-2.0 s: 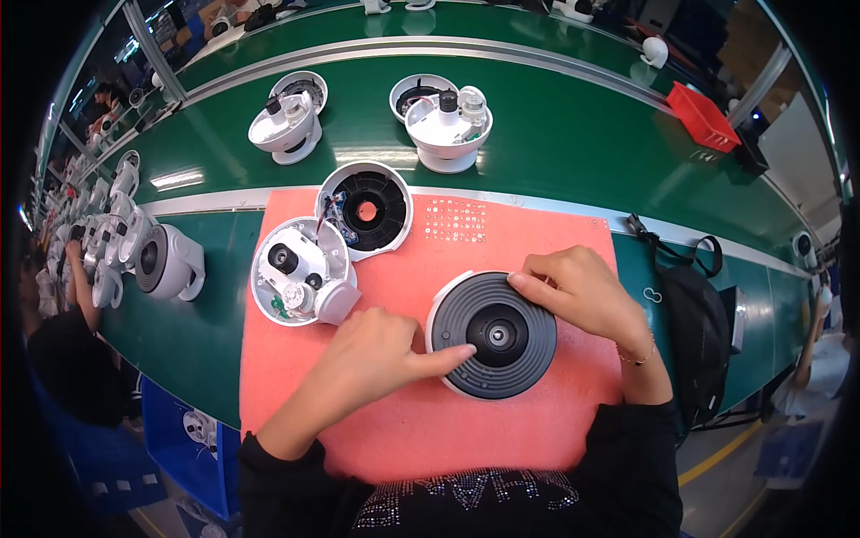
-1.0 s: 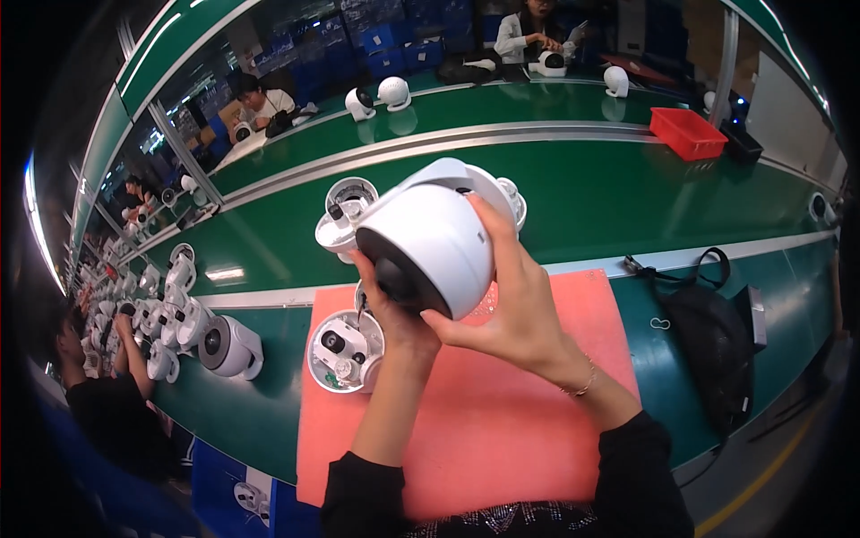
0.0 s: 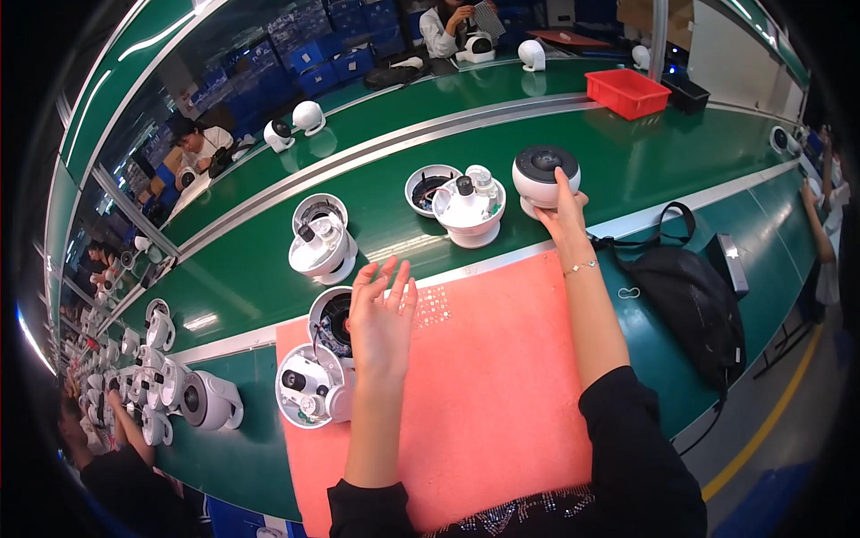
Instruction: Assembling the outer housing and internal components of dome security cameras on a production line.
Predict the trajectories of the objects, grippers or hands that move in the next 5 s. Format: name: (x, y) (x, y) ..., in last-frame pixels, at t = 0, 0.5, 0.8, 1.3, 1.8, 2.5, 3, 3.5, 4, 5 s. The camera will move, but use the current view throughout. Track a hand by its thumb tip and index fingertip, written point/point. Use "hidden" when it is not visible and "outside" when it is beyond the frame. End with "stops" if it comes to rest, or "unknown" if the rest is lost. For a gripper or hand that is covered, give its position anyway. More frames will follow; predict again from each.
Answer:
white dome camera: (546, 179) (566, 175) (566, 175) (566, 175) (566, 175) (566, 175) (566, 175) (566, 175) (650, 157) (139, 383)
white dome camera: (322, 247) (322, 247) (345, 239) (280, 273) (244, 388) (243, 428) stops
white dome camera: (469, 206) (476, 203) (490, 195) (448, 204) (367, 243) (291, 286) (290, 321) (285, 336) stops
left hand: (378, 279)/(375, 264) (281, 248)/(264, 246) (326, 252)/(331, 256) (242, 293)/(250, 288) (221, 409)/(224, 403) (214, 446)/(206, 434) (238, 428)/(223, 404) (240, 422)/(221, 399) (223, 438)/(208, 423) (200, 398)/(182, 357)
right hand: (555, 167)/(564, 189) (490, 213)/(508, 201) (501, 213)/(517, 197) (461, 223)/(472, 199) (388, 247)/(395, 225) (307, 272)/(309, 275) (310, 317)/(324, 310) (404, 191)/(426, 192) (643, 138)/(656, 190) (246, 307)/(250, 272)

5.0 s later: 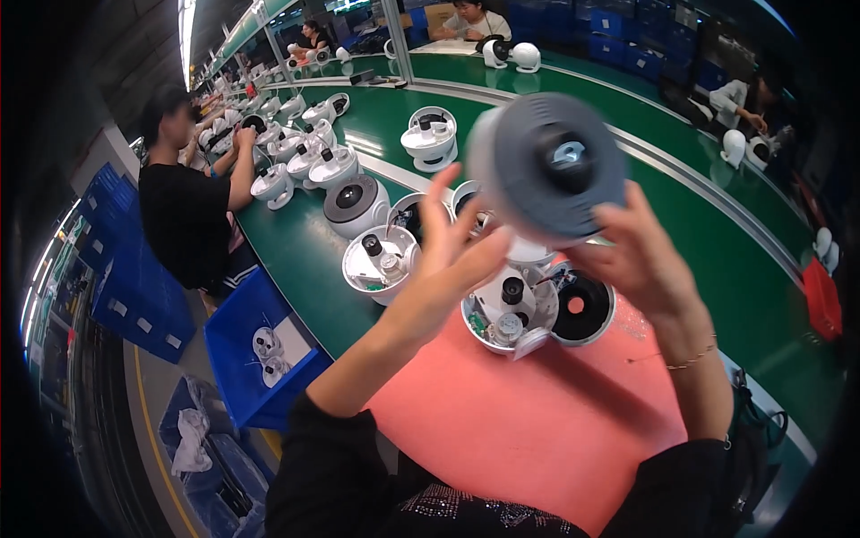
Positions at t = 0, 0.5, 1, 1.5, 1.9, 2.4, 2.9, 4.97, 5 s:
white dome camera: (547, 168) (325, 271) (305, 273) (315, 264) stops
white dome camera: (511, 307) (511, 307) (511, 307) (536, 356) (513, 397) (526, 416) (523, 415) (694, 244) (707, 243)
left hand: (494, 229)/(455, 168) (282, 292)/(296, 276) (270, 273)/(280, 274) (418, 379)/(378, 317) (501, 422)/(506, 358) (469, 437)/(466, 399) (489, 436)/(453, 416) (520, 198)/(553, 183) (529, 193)/(561, 178)
right hand: (606, 205)/(599, 176) (500, 304)/(475, 257) (616, 330)/(611, 328) (611, 464)/(624, 436) (595, 463)/(596, 407) (560, 439)/(569, 406) (555, 397)/(582, 407) (581, 287)/(664, 209) (587, 282)/(670, 207)

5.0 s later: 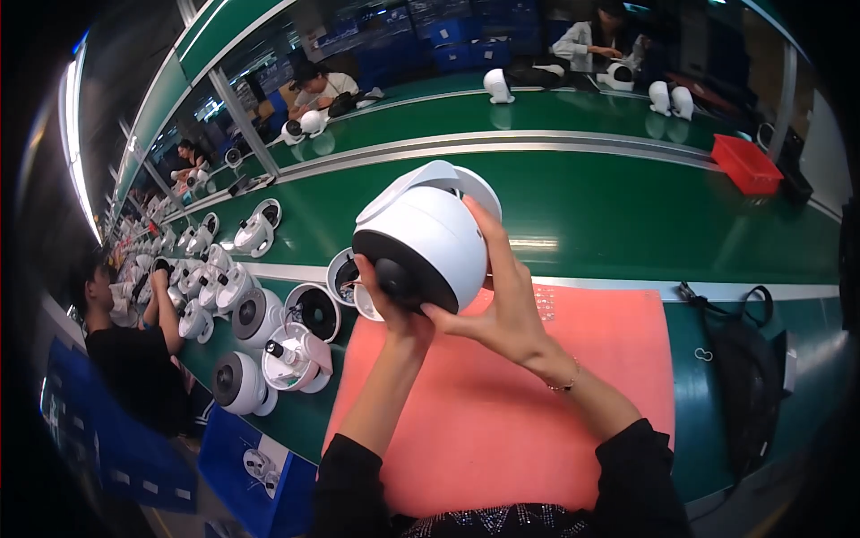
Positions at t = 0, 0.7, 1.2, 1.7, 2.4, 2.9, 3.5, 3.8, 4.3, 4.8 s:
white dome camera: (425, 241) (612, 209) (652, 230) stops
white dome camera: hidden (427, 225) (442, 217) (480, 223) (532, 379) (530, 446) (514, 455) stops
left hand: (348, 257)/(386, 223) (455, 224)/(441, 236) (428, 224)/(439, 235) (447, 226)/(456, 240) (520, 335)/(531, 347) (493, 402)/(503, 394) (499, 501)/(453, 486) (493, 503)/(450, 489) (495, 499)/(449, 488) (488, 490)/(457, 473)
right hand: (429, 308)/(470, 199) (607, 205)/(619, 226) (547, 224)/(561, 214) (564, 258)/(543, 237) (626, 437)/(621, 382) (568, 453)/(552, 406) (543, 445)/(558, 423) (538, 429)/(567, 417) (545, 506)/(494, 489) (526, 442)/(518, 394)

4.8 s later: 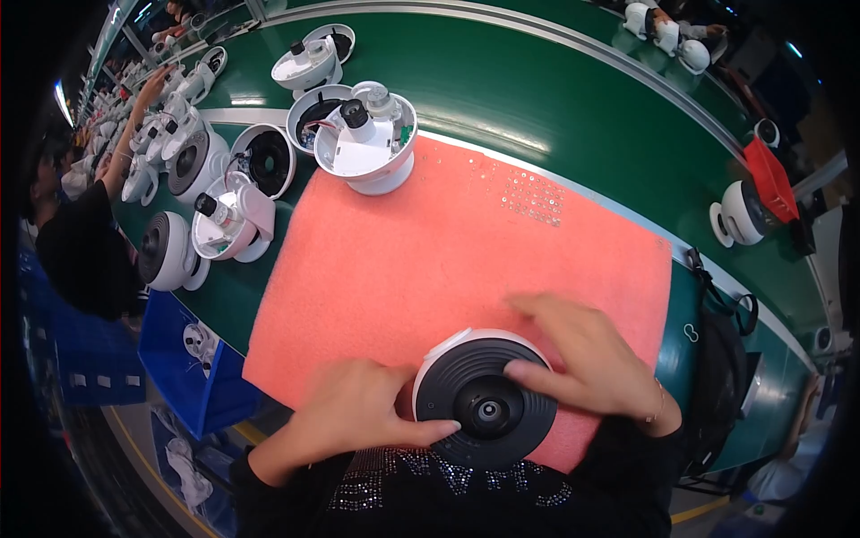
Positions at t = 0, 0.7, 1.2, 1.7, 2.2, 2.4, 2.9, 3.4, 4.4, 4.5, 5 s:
white dome camera: (485, 398) (443, 280) outside (651, 89) (730, 179) stops
white dome camera: (306, 65) (306, 65) (306, 65) (306, 65) (306, 65) (401, 41) (452, 30) hidden (508, 367) (513, 367) (505, 384)
left hand: (442, 427)/(406, 394) (389, 331)/(363, 204) (261, 114)/(336, 63) (457, 125)/(454, 113) (430, 50)/(395, 81) (383, 64)/(370, 95) (402, 55)/(384, 67) (445, 72)/(447, 92) (547, 316)/(538, 309) (541, 287)/(535, 286) (444, 453)/(461, 390)
right hand: (508, 387)/(509, 318) (443, 329)/(476, 162) (388, 204)/(476, 48) (618, 98)/(598, 102) (605, 127)/(590, 146) (596, 130)/(589, 141) (575, 124)/(581, 105) (618, 177)/(628, 146) (565, 374)/(560, 315) (567, 379)/(566, 323) (557, 429)/(570, 366)

